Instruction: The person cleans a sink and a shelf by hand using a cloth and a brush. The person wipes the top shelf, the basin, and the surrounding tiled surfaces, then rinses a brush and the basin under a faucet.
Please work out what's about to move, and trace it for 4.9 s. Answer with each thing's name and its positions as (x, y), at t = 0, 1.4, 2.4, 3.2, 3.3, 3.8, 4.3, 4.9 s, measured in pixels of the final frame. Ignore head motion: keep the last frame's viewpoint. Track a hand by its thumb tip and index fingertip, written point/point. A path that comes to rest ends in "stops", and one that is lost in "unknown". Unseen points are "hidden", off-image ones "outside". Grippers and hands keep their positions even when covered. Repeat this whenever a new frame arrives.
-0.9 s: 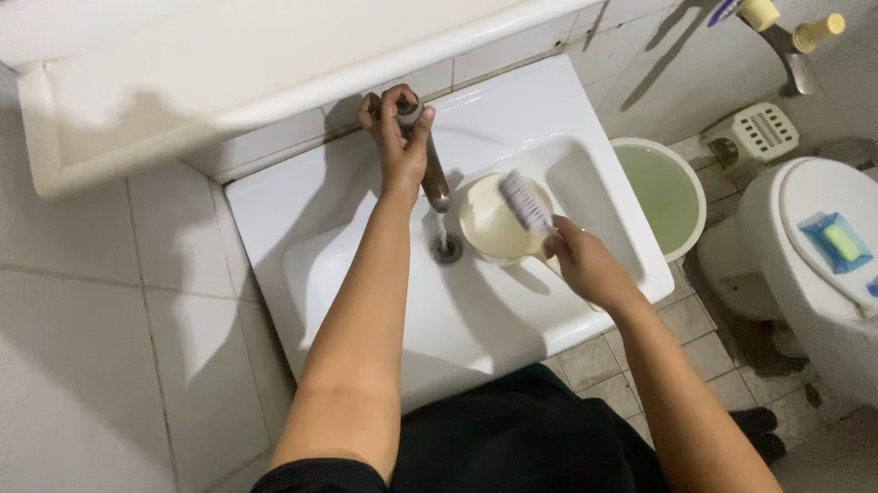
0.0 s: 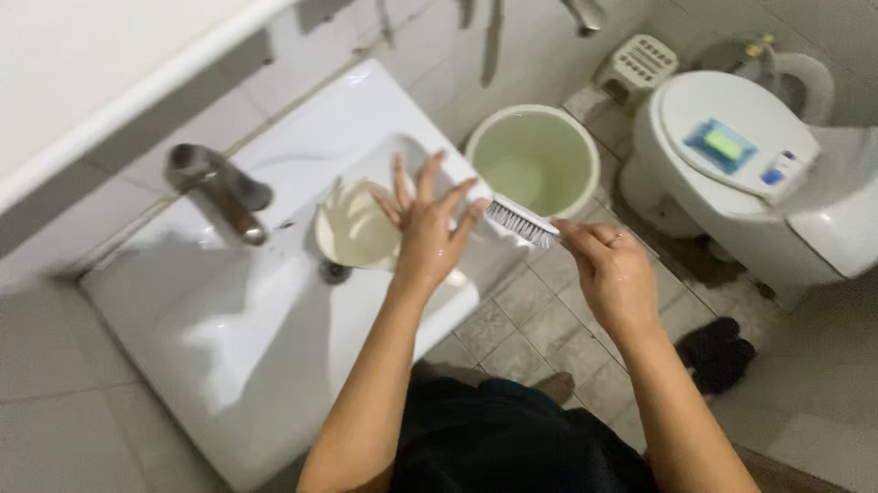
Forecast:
white scrub brush with purple bristles: (532, 225) outside outside outside outside outside outside hidden
left hand: (486, 208)/(477, 194) outside outside outside outside outside outside outside
right hand: (571, 245)/(561, 228) outside outside outside outside outside outside outside

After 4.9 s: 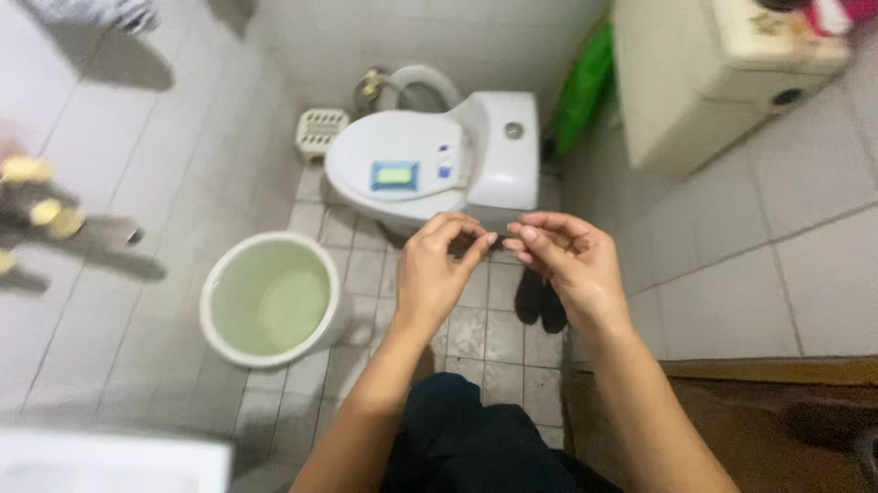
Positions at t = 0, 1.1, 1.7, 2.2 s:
cream plastic water dipper: hidden outside outside (174, 338)
left hand: (491, 238)/(477, 234) outside outside (180, 392)/(136, 387)
right hand: (530, 232)/(526, 221) outside outside (240, 322)/(255, 333)

